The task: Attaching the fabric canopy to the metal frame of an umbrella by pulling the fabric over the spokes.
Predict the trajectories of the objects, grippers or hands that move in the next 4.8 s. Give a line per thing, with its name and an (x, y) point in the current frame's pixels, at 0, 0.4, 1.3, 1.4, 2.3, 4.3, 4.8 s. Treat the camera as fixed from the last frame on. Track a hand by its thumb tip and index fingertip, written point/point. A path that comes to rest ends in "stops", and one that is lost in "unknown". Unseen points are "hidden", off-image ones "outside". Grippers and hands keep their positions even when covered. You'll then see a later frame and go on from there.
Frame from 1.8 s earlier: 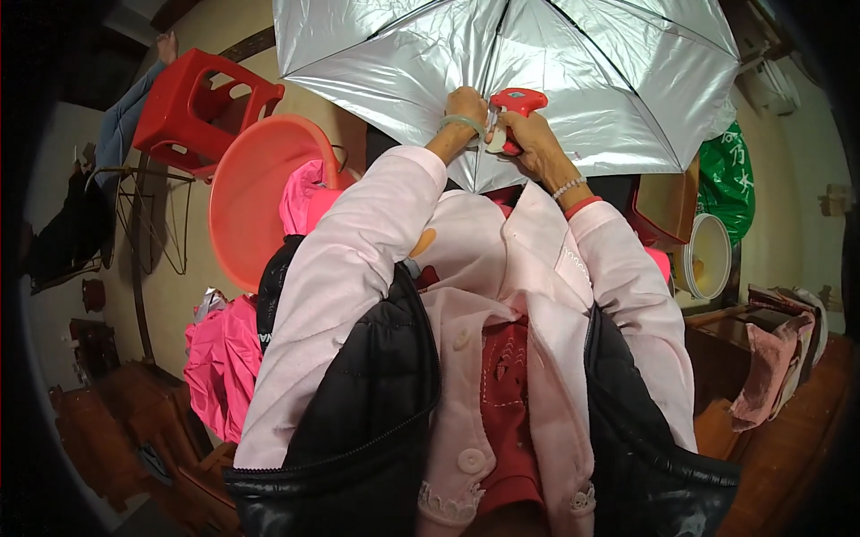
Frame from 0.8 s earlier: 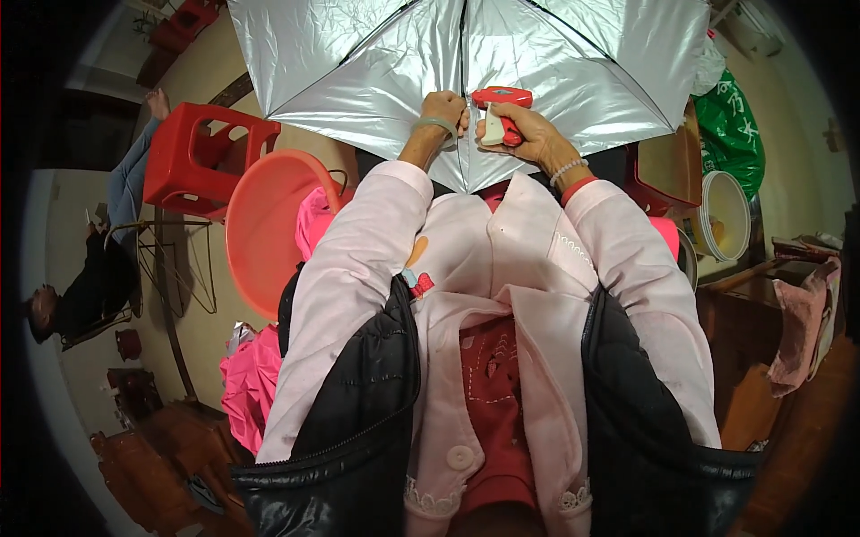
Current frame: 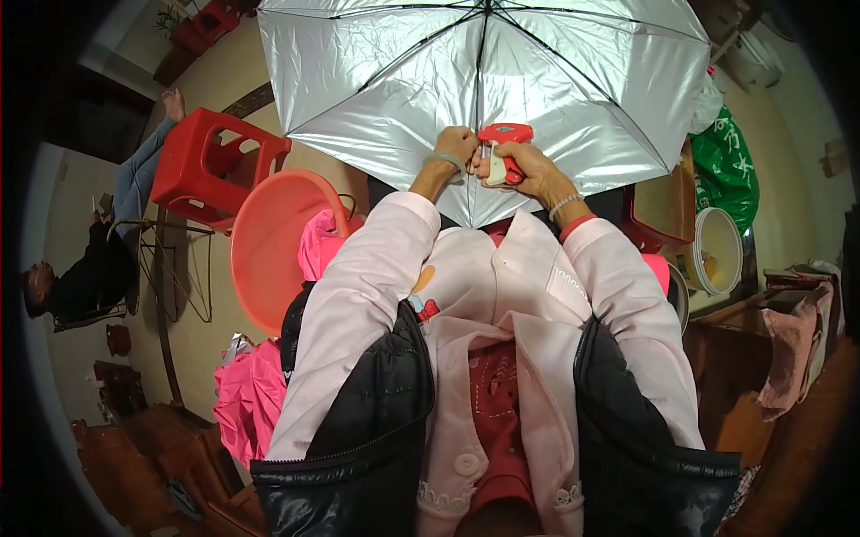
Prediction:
open silver-lined umbrella: (485, 56) (489, 43) (486, 23) (485, 22) (485, 28) (451, 20) (486, 6)
red tagging gun: (507, 142) (508, 142) (510, 140) (509, 140) (515, 106) (517, 118) (545, 117)
left hand: (475, 138)/(479, 147) (476, 141)/(479, 151) (471, 139)/(473, 148) (471, 138)/(472, 148) (435, 125)/(434, 130) (450, 133)/(446, 128) (488, 154)/(483, 154)
right hand: (496, 148)/(486, 151) (492, 149)/(495, 153) (498, 147)/(495, 147) (498, 146)/(494, 145) (521, 126)/(529, 118) (511, 147)/(508, 123) (535, 119)/(534, 118)

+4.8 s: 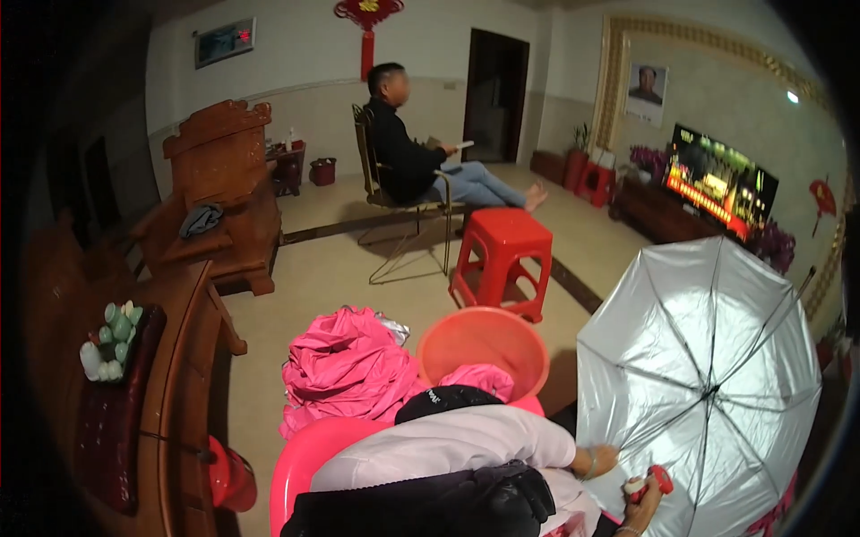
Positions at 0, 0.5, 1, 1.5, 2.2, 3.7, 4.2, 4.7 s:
open silver-lined umbrella: (705, 392) (707, 385) (708, 386) (707, 387) (708, 401) (691, 402) (667, 428) (663, 433)
red tagging gun: (654, 481) (654, 479) (656, 477) (655, 478) (652, 484) (640, 465) (629, 468) (627, 473)
left hand: (605, 468)/(603, 465) (602, 464)/(599, 461) (601, 463)/(598, 460) (604, 465)/(604, 461) (606, 457)/(603, 456) (610, 450)/(607, 449) stops
right hand: (650, 476)/(650, 476) (645, 481)/(645, 488) (655, 476)/(651, 481) (636, 488)/(643, 490) (647, 476)/(652, 473) (634, 460)/(629, 462) (620, 463)/(620, 462) (620, 467)/(617, 464)

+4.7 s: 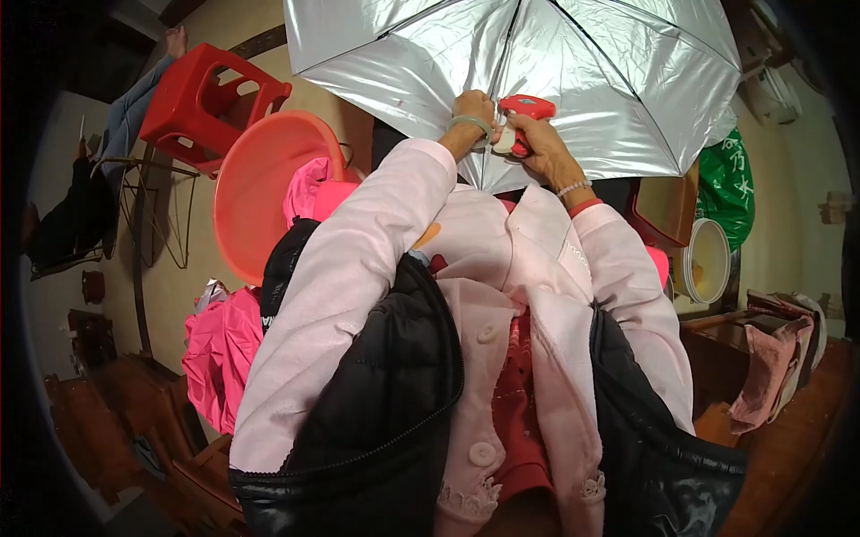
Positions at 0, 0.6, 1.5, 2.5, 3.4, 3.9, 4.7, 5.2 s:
open silver-lined umbrella: (515, 47) (506, 51) (502, 55) (499, 56) outside outside stops

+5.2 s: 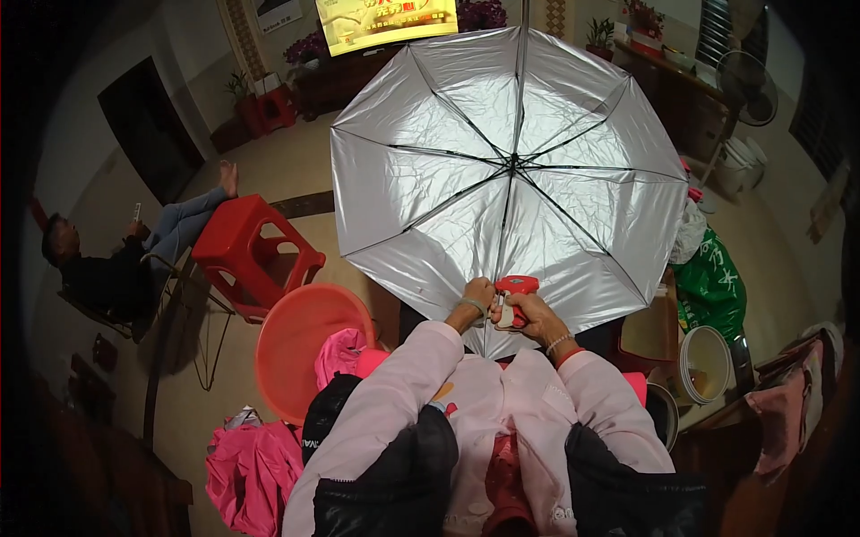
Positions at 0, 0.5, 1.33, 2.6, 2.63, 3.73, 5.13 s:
open silver-lined umbrella: (511, 175) (511, 175) (510, 175) (518, 192) (517, 192) (503, 209) (502, 232)
red tagging gun: (515, 291) (514, 292) (515, 291) (543, 267) (544, 267) (519, 281) (512, 293)
left hand: (491, 287)/(495, 292) (490, 288)/(495, 293) (490, 287)/(494, 293) (495, 269)/(482, 267) (510, 272)/(495, 269) (472, 273)/(469, 278) (481, 286)/(485, 297)
right hand: (507, 302)/(499, 300) (506, 301)/(498, 301) (508, 298)/(505, 299) (532, 274)/(528, 277) (534, 272)/(529, 276) (508, 282)/(506, 283) (506, 290)/(497, 295)

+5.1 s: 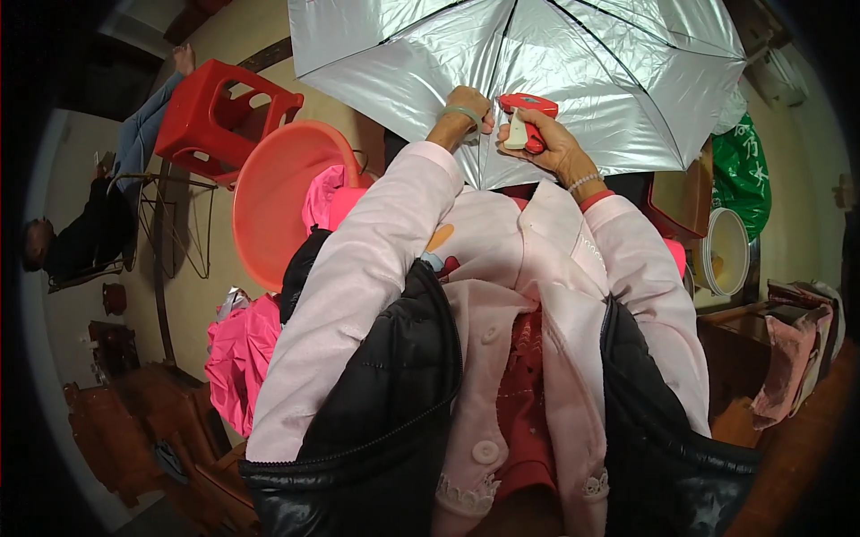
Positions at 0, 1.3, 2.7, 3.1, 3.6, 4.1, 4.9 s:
open silver-lined umbrella: (515, 44) (522, 17) outside stops

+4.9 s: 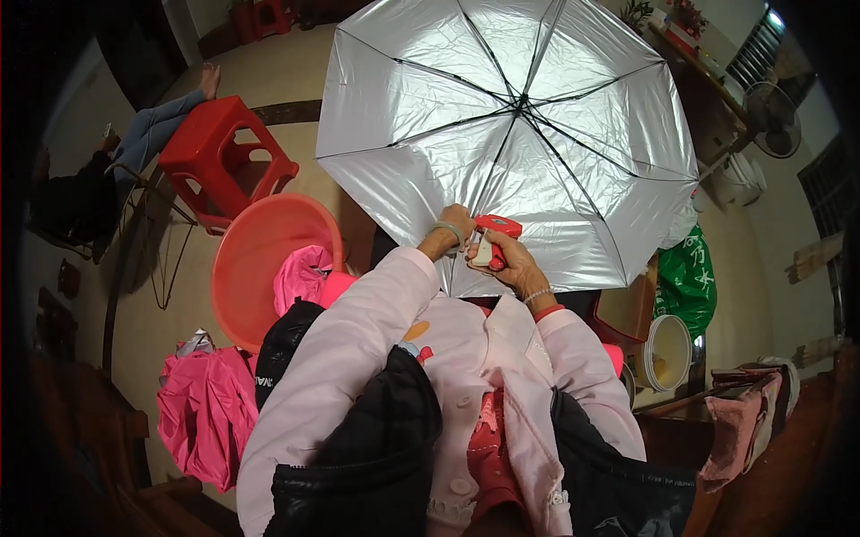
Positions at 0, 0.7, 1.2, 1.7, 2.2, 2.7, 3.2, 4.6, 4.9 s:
open silver-lined umbrella: (513, 121) (515, 122) (515, 121) (514, 121) (515, 122) (516, 122) (512, 127) (505, 146) (503, 159)
red tagging gun: (496, 234) (496, 233) (496, 234) (496, 233) (496, 233) (495, 227) (562, 188) (511, 223) (501, 226)
left hand: (472, 222)/(468, 231) (472, 219)/(466, 230) (471, 220)/(467, 232) (472, 222)/(466, 230) (468, 221)/(470, 233) (466, 219)/(462, 223) (399, 169)/(395, 167) (463, 211)/(459, 210) (462, 216)/(459, 214)
right hand: (489, 232)/(479, 233) (488, 232)/(479, 233) (489, 231)/(480, 232) (489, 233)/(480, 232) (489, 235)/(480, 235) (482, 229)/(477, 233) (558, 208)/(568, 204) (500, 229)/(495, 229) (487, 231)/(485, 233)

